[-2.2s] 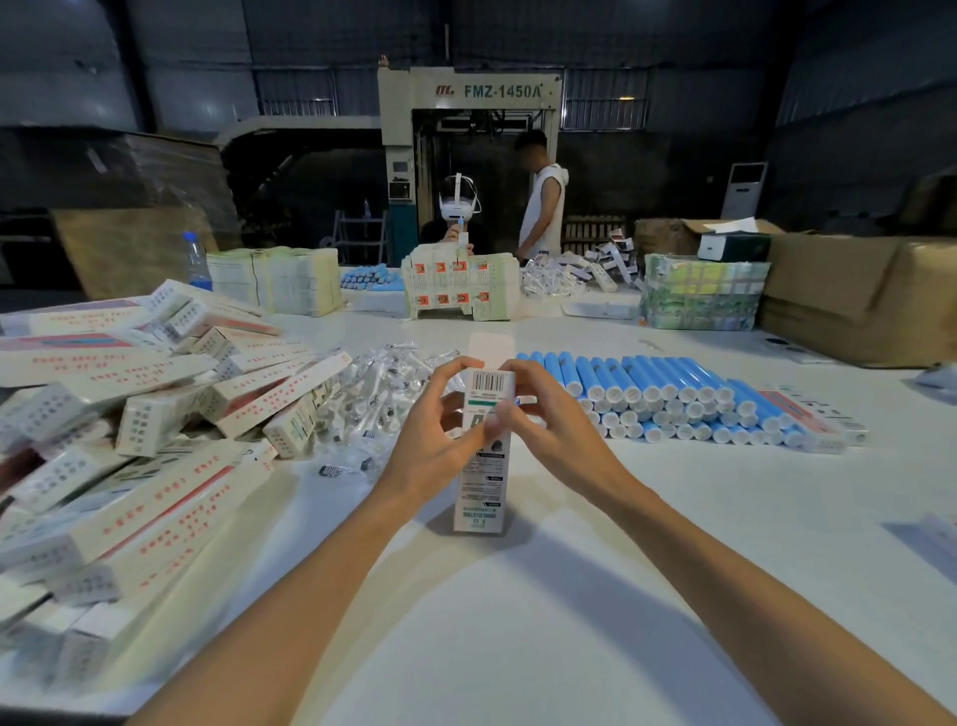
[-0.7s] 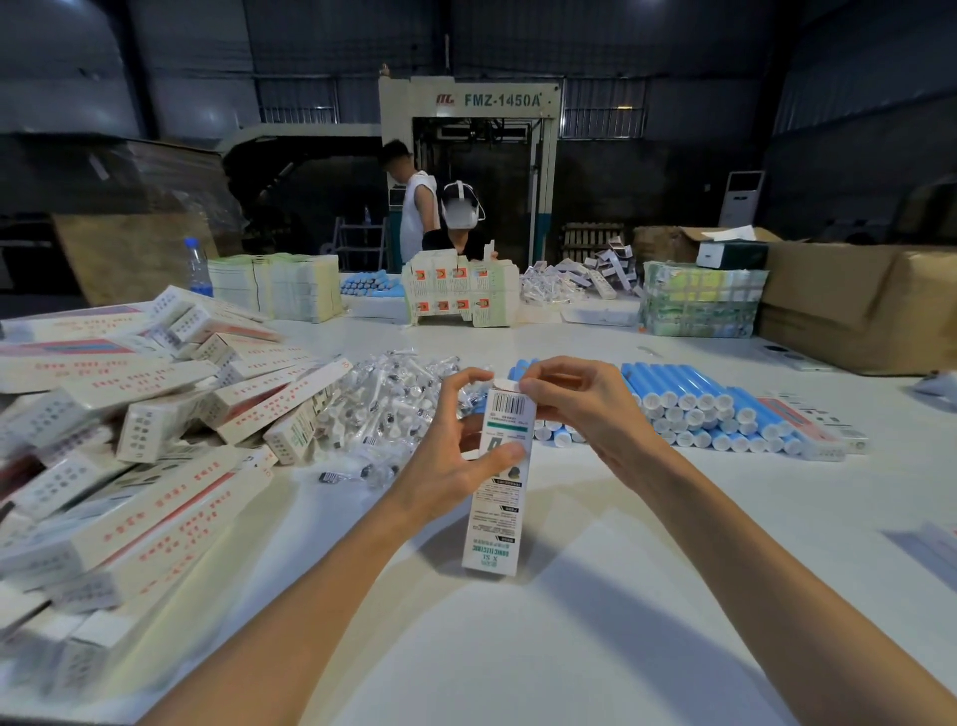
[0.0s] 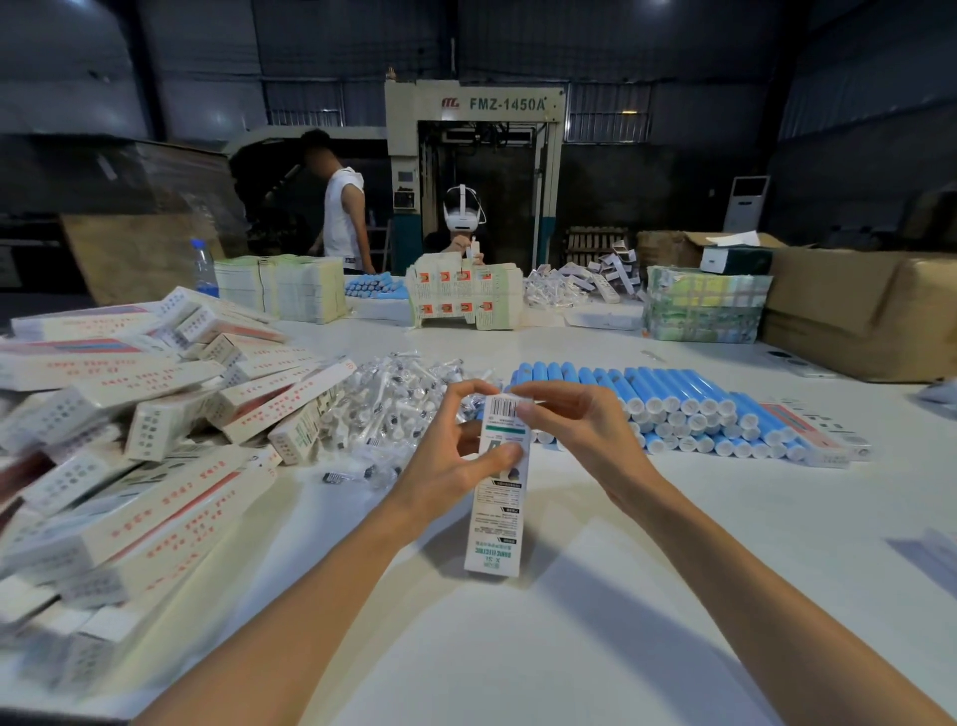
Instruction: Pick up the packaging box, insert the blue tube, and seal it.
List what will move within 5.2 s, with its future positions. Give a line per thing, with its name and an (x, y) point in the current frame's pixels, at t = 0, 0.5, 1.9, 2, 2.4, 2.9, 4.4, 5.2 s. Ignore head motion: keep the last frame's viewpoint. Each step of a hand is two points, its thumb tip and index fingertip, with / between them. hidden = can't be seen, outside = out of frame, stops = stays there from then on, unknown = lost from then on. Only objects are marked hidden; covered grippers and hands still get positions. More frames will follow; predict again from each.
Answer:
white packaging box: (499, 484) (509, 466) outside (946, 586) (898, 557) stops
white packaging box: (176, 539) (176, 539) (176, 539) (176, 539) (176, 539) (136, 555) (481, 453) (489, 459)
left hand: (520, 447)/(495, 393) (517, 431)/(479, 388) (627, 509)/(648, 508) (624, 506)/(645, 505) (560, 484)/(571, 482) (263, 473)/(214, 443) (467, 406)/(475, 413) (481, 414)/(486, 407)
right hand: (520, 404)/(513, 394) (524, 403)/(509, 394) (952, 574)/outside (929, 557)/outside (620, 433)/(620, 451) (515, 481)/(511, 494) (578, 399)/(594, 396) (628, 402)/(626, 382)

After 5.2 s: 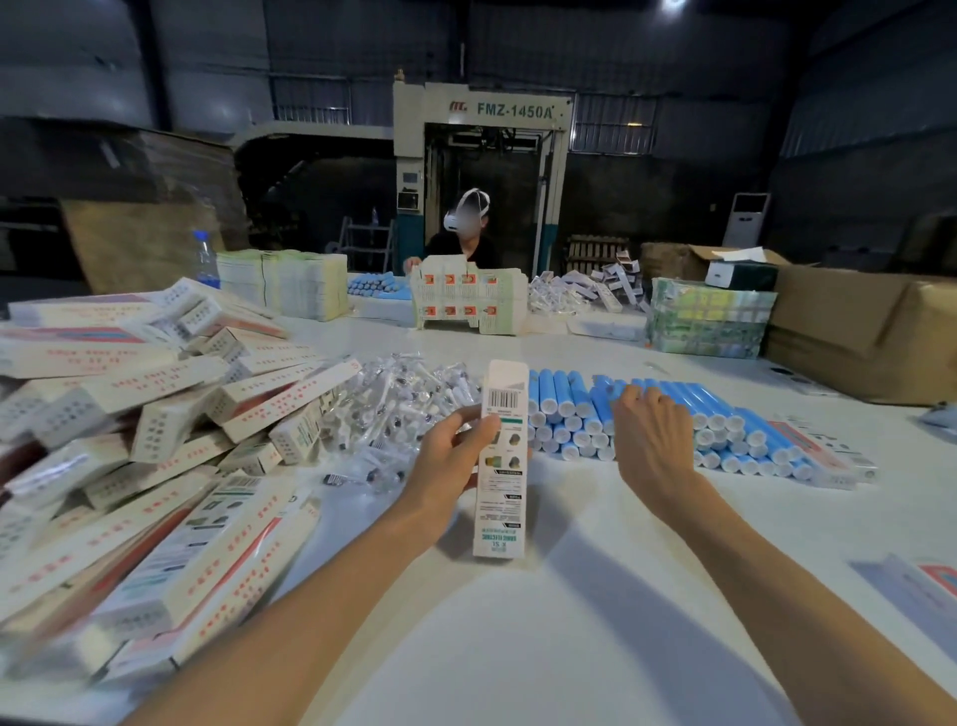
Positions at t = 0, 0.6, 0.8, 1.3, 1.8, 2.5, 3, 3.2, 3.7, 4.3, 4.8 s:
white packaging box: (502, 469) (506, 472) (500, 471) (459, 460) (387, 441) (455, 438) (506, 466) (507, 467) (504, 468) (516, 489) (529, 504)
blue tube: (628, 395) (544, 322) (538, 336) hidden hidden hidden hidden hidden hidden hidden hidden
small clear-wrapped brush head: hidden hidden hidden hidden (467, 413) (509, 393) (531, 336) (508, 355) hidden hidden hidden
left hand: (491, 420)/(495, 413) (501, 414)/(502, 407) (500, 412)/(501, 397) (449, 406)/(464, 411) (352, 398)/(370, 409) (434, 397)/(439, 396) (511, 421)/(491, 402) (510, 422)/(494, 404) (503, 424)/(492, 402) (516, 437)/(509, 401) (534, 446)/(530, 407)
right hand: (638, 414)/(636, 394) (527, 338)/(564, 294) (526, 355)/(537, 341) (500, 393)/(499, 380) (454, 440)/(456, 416) (529, 397)/(519, 394) (515, 347)/(526, 319) (504, 346)/(516, 337) (522, 408)/(528, 377) (522, 436)/(517, 413) (549, 400)/(553, 399)

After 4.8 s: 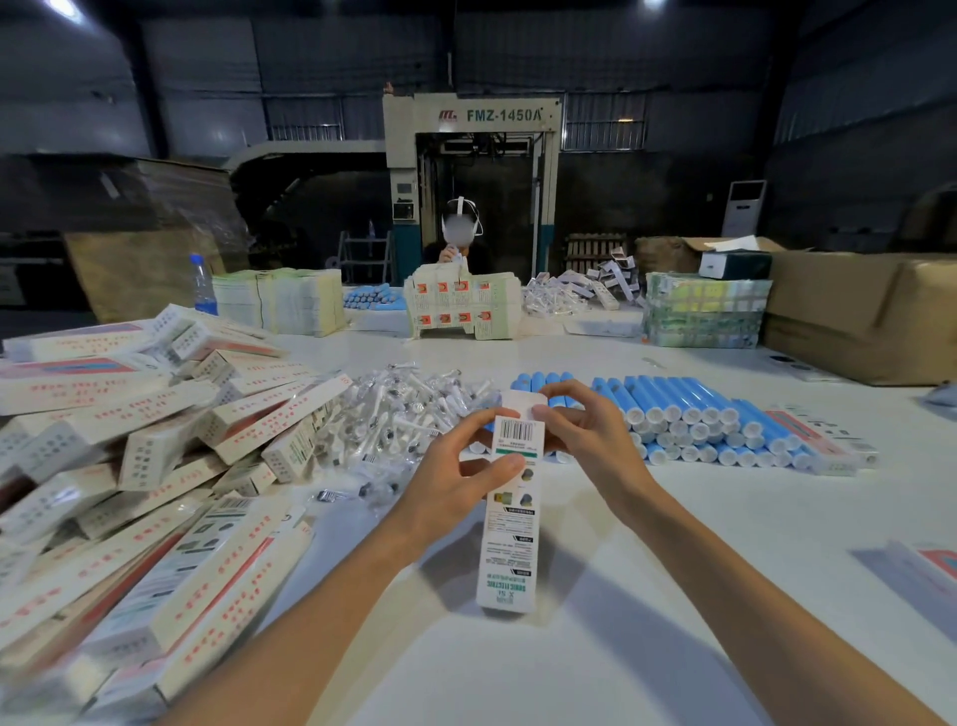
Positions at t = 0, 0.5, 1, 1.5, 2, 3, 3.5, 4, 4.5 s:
white packaging box: (513, 512) (507, 509) (508, 512) (509, 516) (512, 518) (519, 494) (540, 480) (871, 413) outside
left hand: (518, 452)/(514, 414) (512, 450)/(508, 412) (516, 456)/(498, 402) (520, 460)/(509, 410) (520, 459)/(509, 419) (511, 439)/(495, 400) (510, 439)/(489, 403) (531, 489)/(558, 466) (639, 517)/(667, 522)
right hand: (533, 405)/(537, 404) (529, 395)/(524, 409) (532, 414)/(530, 419) (531, 414)/(528, 424) (527, 416)/(526, 427) (522, 408)/(504, 399) (536, 439)/(507, 448) (852, 415)/(858, 405) outside

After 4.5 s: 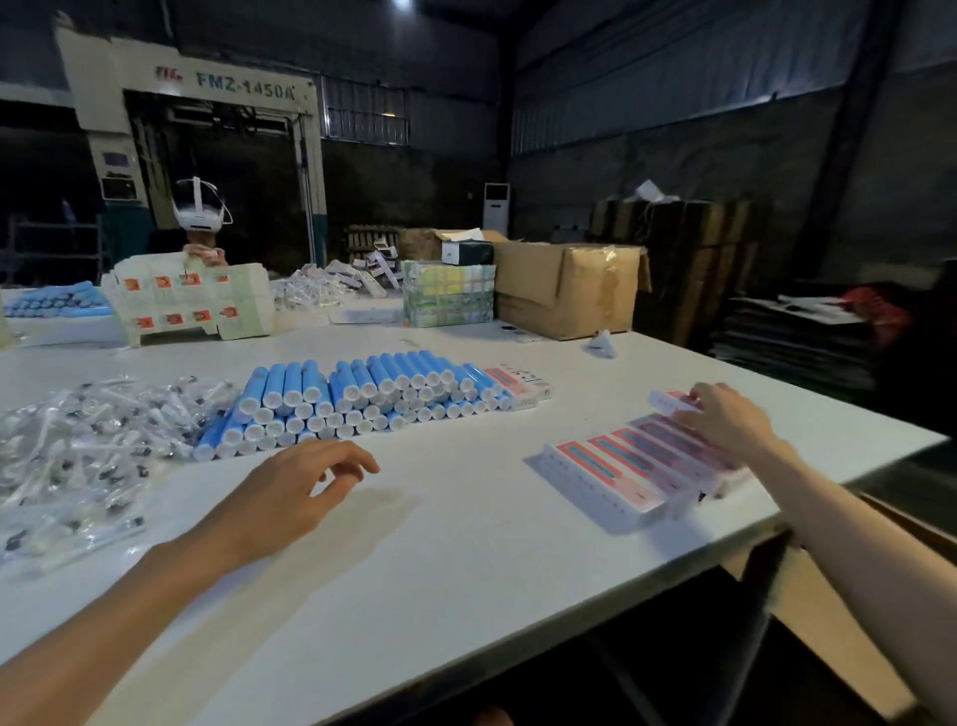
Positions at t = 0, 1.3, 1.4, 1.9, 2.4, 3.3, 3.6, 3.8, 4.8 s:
white packaging box: outside outside outside outside (28, 464) (184, 474) (180, 476) (178, 477) outside
blue tube: hidden hidden hidden hidden hidden (310, 374) (286, 317) (214, 307) hidden
left hand: (353, 477)/(374, 473) (71, 543)/(54, 525) outside outside (90, 457)/outside (175, 447)/(162, 433) (179, 444)/(162, 430) (183, 441)/(171, 425) outside
right hand: (677, 412)/(694, 408) (142, 476)/(169, 503) (138, 501)/(164, 525) (151, 502)/(171, 530) (181, 473)/(183, 496) (306, 366)/(306, 363) (269, 326)/(286, 311) (195, 317)/(241, 259) (74, 539)/(85, 516)

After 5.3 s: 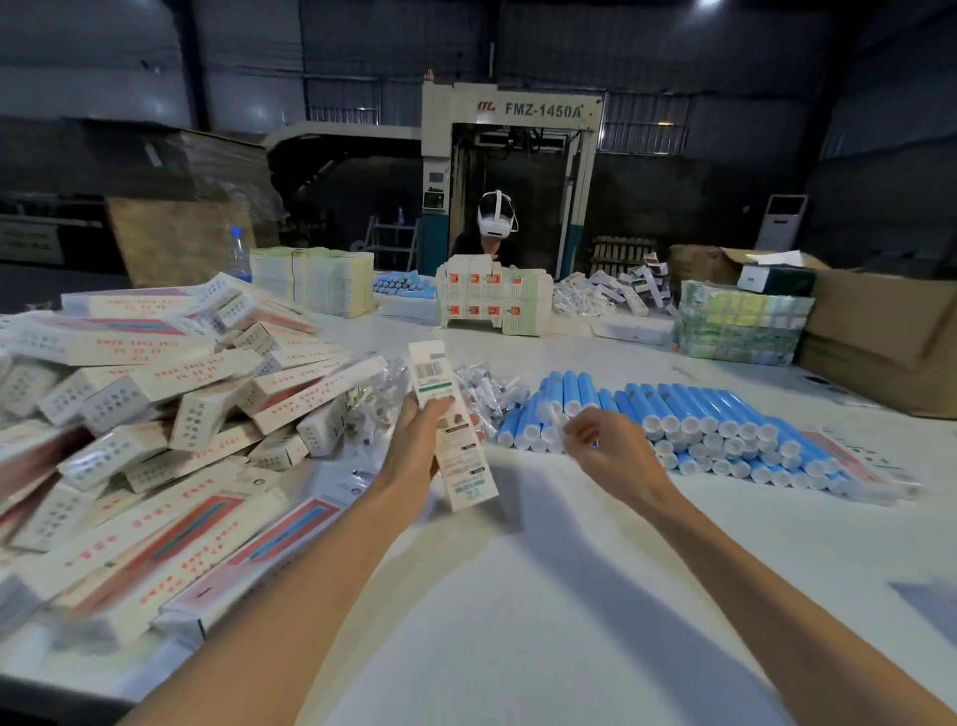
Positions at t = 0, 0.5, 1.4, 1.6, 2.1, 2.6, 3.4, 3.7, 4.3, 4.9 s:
white packaging box: (452, 428) (562, 481) (560, 479) (573, 477) (589, 498) (590, 513) (591, 511) (591, 512) (582, 506) (624, 496)
small clear-wrapped brush head: (559, 424) (605, 333) hidden hidden hidden hidden hidden hidden hidden hidden
left hand: (448, 404)/(445, 391) (561, 459)/(545, 433) (556, 451)/(527, 398) (570, 449)/(546, 381) (580, 468)/(566, 412) (587, 476)/(576, 420) (590, 481)/(565, 401) (595, 476)/(586, 409) (579, 468)/(565, 414) (592, 469)/(547, 420)
right hand: (572, 437)/(567, 446) (594, 344)/(622, 301) (561, 430)/(563, 390) (572, 425)/(571, 388) (601, 406)/(585, 425) (603, 412)/(601, 414) (606, 420)/(597, 425) (611, 423)/(599, 424) (585, 427)/(579, 421) (605, 454)/(574, 454)

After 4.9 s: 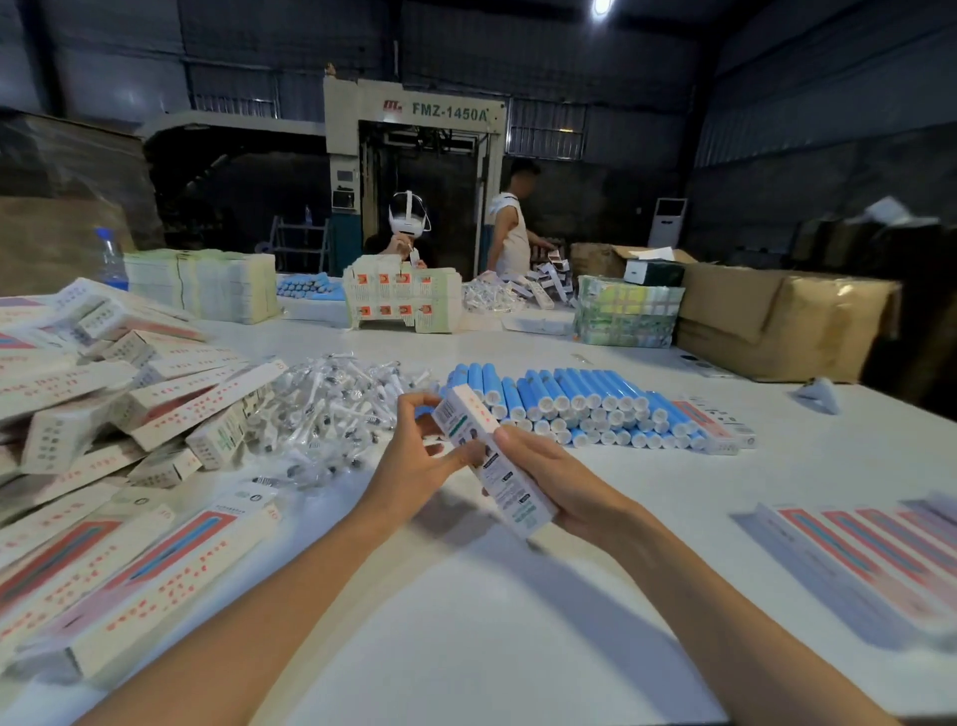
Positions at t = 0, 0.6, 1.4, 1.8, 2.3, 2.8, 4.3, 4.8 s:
white packaging box: (495, 461) (930, 504) outside outside hidden hidden hidden hidden
white packaging box: (162, 579) (162, 579) (162, 579) (162, 579) (111, 581) (287, 493) (417, 452) (414, 459)
blue tube: hidden hidden hidden hidden hidden hidden (479, 306) (428, 348)
left hand: (484, 447)/(444, 407) (623, 501)/(639, 500) (639, 528)/(655, 535) (537, 492)/(553, 494) (278, 517)/(201, 479) (354, 427)/(309, 467) (429, 412)/(426, 399) (424, 422)/(428, 410)
right hand: (493, 431)/(469, 435) (886, 495)/(902, 482) (948, 502)/outside (579, 424)/(571, 431) (441, 474)/(429, 480) (452, 463)/(440, 467) (473, 312)/(474, 309) (426, 369)/(436, 324)

